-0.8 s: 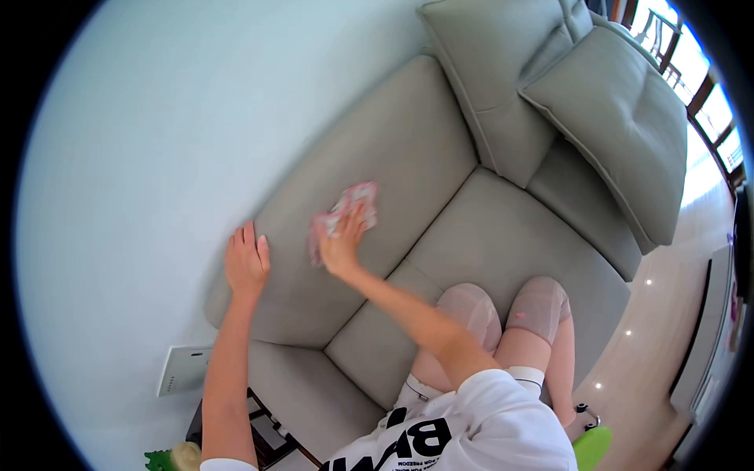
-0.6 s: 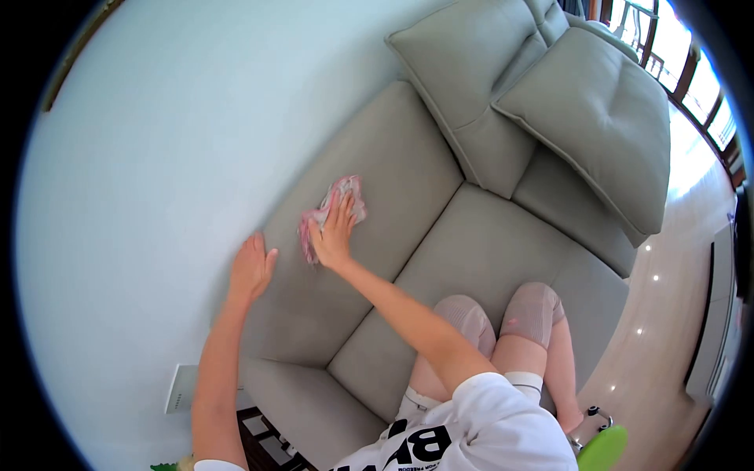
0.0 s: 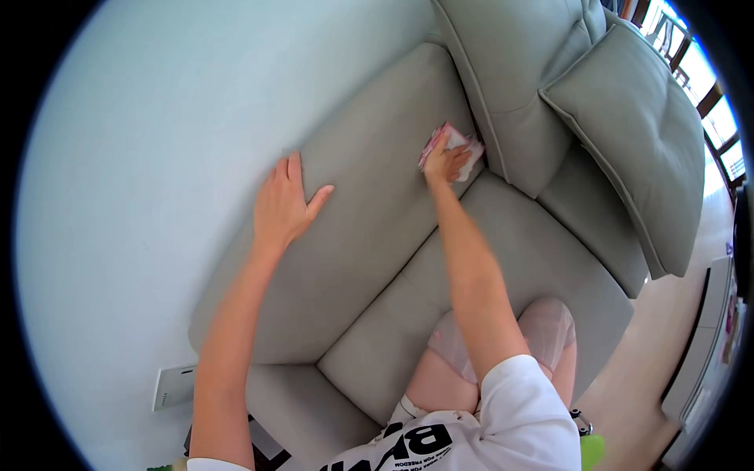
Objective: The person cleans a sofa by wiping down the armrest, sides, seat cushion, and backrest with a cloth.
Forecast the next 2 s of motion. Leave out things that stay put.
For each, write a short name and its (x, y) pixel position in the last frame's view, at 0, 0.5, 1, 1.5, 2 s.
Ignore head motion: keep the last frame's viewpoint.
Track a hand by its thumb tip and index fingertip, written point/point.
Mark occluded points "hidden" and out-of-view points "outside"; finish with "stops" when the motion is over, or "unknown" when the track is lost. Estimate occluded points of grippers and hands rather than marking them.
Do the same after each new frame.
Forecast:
pink and white cloth: (452, 151) (375, 233) (461, 173) (368, 289) (371, 287)
left hand: (328, 187)/(294, 155) (330, 186)/(295, 156) (327, 185)/(294, 160) (326, 185)/(291, 155) (238, 298)/(219, 262)
right hand: (444, 131)/(468, 146) (349, 222)/(392, 216) (454, 155)/(473, 162) (358, 278)/(387, 276) (363, 276)/(390, 273)

